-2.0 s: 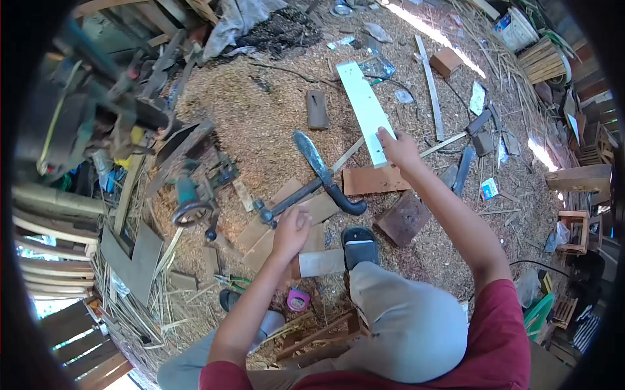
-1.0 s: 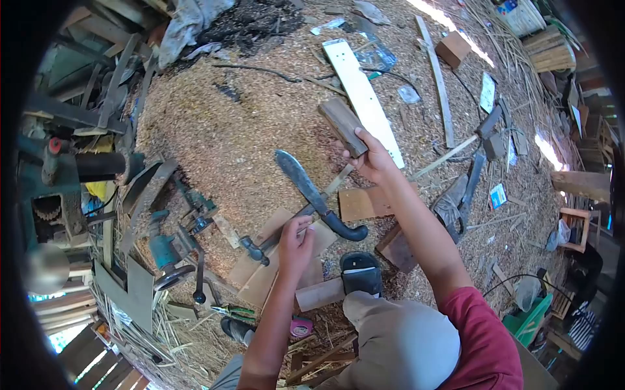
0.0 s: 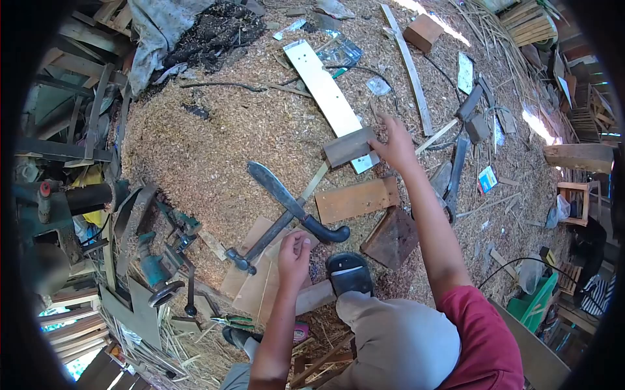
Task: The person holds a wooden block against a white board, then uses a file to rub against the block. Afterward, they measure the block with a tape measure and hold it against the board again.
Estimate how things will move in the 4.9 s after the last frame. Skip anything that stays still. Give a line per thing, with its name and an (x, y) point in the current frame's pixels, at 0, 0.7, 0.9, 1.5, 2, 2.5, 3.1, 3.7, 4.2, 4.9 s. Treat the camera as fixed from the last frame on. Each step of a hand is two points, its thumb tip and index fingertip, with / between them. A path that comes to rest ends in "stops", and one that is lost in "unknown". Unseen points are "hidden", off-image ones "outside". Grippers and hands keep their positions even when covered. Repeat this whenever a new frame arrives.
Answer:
long white plywood board: (329, 100) (329, 100) (329, 100) (327, 98) (280, 211) hidden hidden outside outside outside
dark wooden block with a slot: (350, 147) (359, 156) (355, 156) (347, 150) outside hidden hidden outside (230, 294) (216, 294)
flat pale grey wood piece: (315, 296) (315, 296) (315, 296) (315, 296) (315, 296) (315, 296) (315, 296) (315, 296) (315, 296) (261, 325)
left hand: (306, 240)/(304, 232) (307, 242)/(305, 235) (309, 242)/(306, 235) (293, 252)/(292, 243) outside unknown
right hand: (371, 142)/(377, 117) (374, 167)/(366, 136) (362, 174)/(363, 136) (349, 166)/(353, 133) outside/(409, 281) unknown

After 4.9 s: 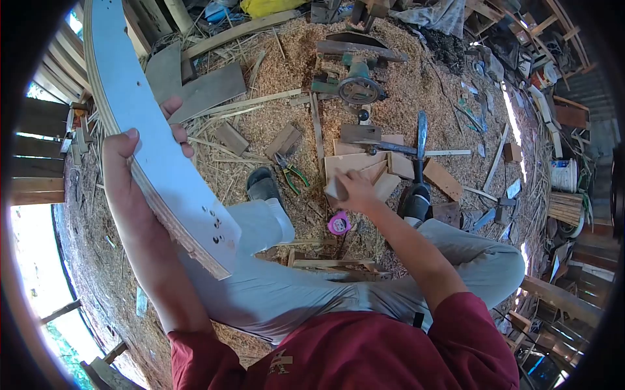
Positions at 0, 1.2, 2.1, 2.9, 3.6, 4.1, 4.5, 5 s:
long white plywood board: (156, 151) (132, 166) (148, 164) (224, 157) (241, 144) (259, 161) (262, 185) (245, 182)
dark wooden block with a slot: (360, 134) (360, 134) (337, 144) (342, 146) stops
flat pale grey wood piece: (337, 189) (306, 180) (306, 180) (306, 180) (306, 180) (306, 180) (306, 180) hidden
short tan wooden block: (386, 185) (361, 163) (296, 160) (296, 160) (296, 160) (296, 160) (296, 160) hidden
thin reddish plywood sheet: (364, 175) (364, 175) (364, 175) (355, 178) (379, 126) stops
smooth light wooden block: (401, 166) (401, 166) (401, 166) (401, 166) (400, 174) (424, 147) (424, 128) (356, 196)
left hand: (128, 127)/(169, 99) (95, 153)/(117, 111) (111, 146)/(140, 99) (182, 110)/(235, 60) (235, 148)/(251, 112) (243, 158)/(273, 132) (251, 171)/(283, 160) (219, 167)/(262, 149)
right hand: (341, 201)/(339, 167) (352, 176)/(367, 167) (340, 166)/(350, 140) (369, 188)/(375, 184) (392, 186)/(406, 179) (436, 161)/(430, 158) (435, 154)/(423, 141) (412, 196)/(404, 157)

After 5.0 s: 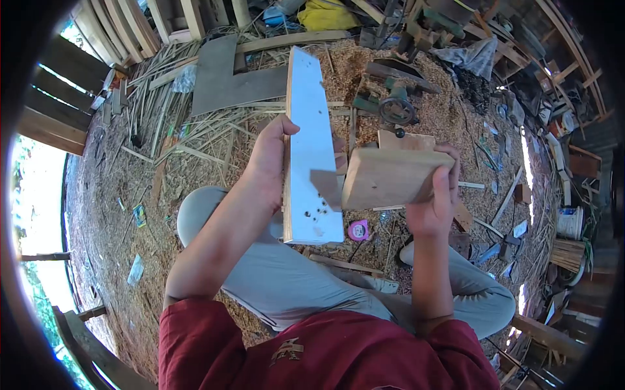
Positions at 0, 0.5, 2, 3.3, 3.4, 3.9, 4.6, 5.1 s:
long white plywood board: (312, 146) (316, 137) (303, 106) (315, 129) (315, 129) (311, 127) (312, 122) (330, 119)
smooth light wooden block: (395, 178) (352, 200) (345, 245) (339, 215) (340, 213) (335, 204) (336, 205) (354, 263)
left hand: (298, 125)/(329, 126) (297, 121)/(339, 116) (276, 113)/(323, 69) (295, 116)/(341, 98) (293, 118)/(340, 100) (292, 110)/(338, 94) (290, 109)/(335, 88) (309, 122)/(351, 86)
right hand: (444, 169)/(438, 147) (397, 218)/(414, 175) (367, 234)/(378, 208) (367, 224)/(385, 165) (367, 219)/(386, 159) (367, 219)/(386, 164) (365, 228)/(379, 174) (373, 251)/(387, 231)

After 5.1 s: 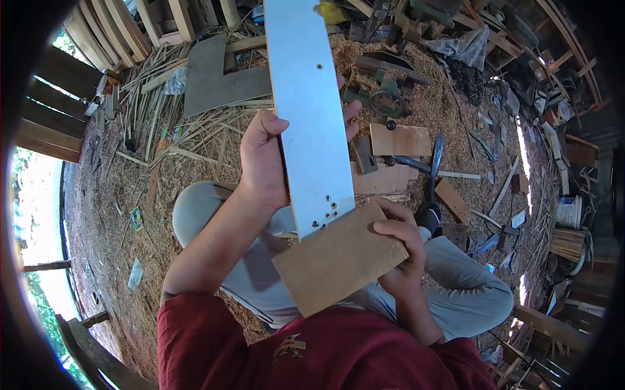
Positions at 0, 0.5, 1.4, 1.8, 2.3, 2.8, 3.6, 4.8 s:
long white plywood board: (311, 112) (313, 121) (242, 69) (269, 117) (267, 130) stops
smooth light wooden block: (340, 258) (386, 236) (344, 193) (321, 149) (296, 122) stops
brown wooden block with pale edge: hidden hidden (310, 140) (310, 140) (305, 141) (303, 141) (290, 137) (293, 134)
left hand: (287, 116)/(331, 78) (304, 134)/(338, 93) (232, 55)/(236, 55) (260, 108)/(264, 111) (261, 126)/(258, 126) (261, 135)/(255, 129) (267, 130)/(276, 131) (273, 121)/(272, 133)
right hand: (361, 245)/(374, 225) (368, 237)/(371, 221) (351, 201)/(352, 207) (327, 153)/(329, 159) (309, 143)/(316, 123) (309, 142)/(312, 133) (298, 130)/(300, 128) (305, 133)/(301, 148)

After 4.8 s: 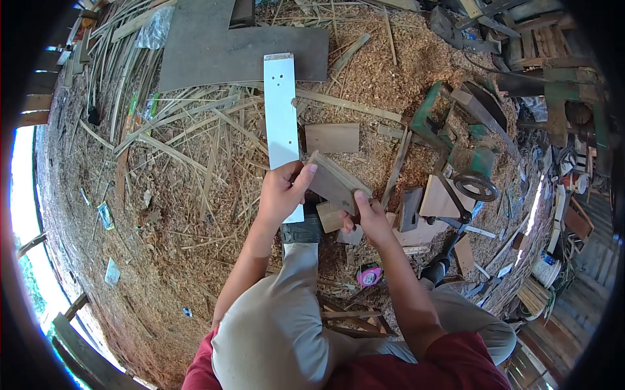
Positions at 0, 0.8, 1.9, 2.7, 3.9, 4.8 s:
brown wooden block with pale edge: (337, 183) (329, 181) (338, 194) (445, 289) (447, 345) (435, 324)
left hand: (314, 167)/(306, 184) (293, 162)/(306, 162) (332, 183)/(330, 149) (415, 312)/(455, 313) (458, 349)/(472, 330) (453, 324)/(442, 314)
right hand: (358, 191)/(342, 204) (335, 209)/(340, 192) (354, 226)/(360, 190) (428, 305)/(436, 293) (425, 367)/(445, 349) (437, 338)/(441, 326)

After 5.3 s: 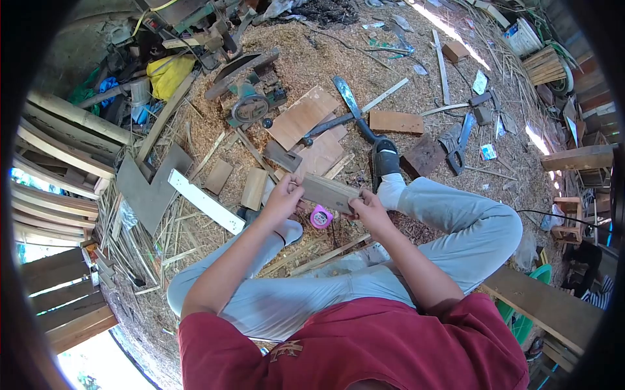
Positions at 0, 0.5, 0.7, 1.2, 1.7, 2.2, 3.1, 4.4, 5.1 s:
short tan wooden block: (254, 189) (256, 182) (258, 182) (255, 180) (274, 180) (274, 180) (274, 180) (274, 180) hidden
brown wooden block with pale edge: (329, 193) (321, 199) (304, 188) (279, 188) (236, 191) (243, 186) (223, 211) hidden hidden
dark brown wooden block: hidden hidden hidden hidden (202, 202) (204, 195) (218, 172) (229, 175) (232, 173)
left hand: (303, 190)/(302, 186) (262, 192)/(251, 185) (258, 195)/(242, 183) (256, 193)/(234, 186) (218, 206)/(206, 214) (215, 193)/(210, 206) (212, 197)/(189, 195) (246, 223)/(200, 187) (237, 216)/(215, 181)
right hand: (350, 199)/(348, 196) (329, 204)/(334, 200) (309, 195)/(315, 190) (288, 198)/(293, 188) (241, 195)/(247, 187) (252, 188)/(257, 183) (249, 161)/(243, 139) (267, 133)/(253, 112) (264, 139)/(253, 118)

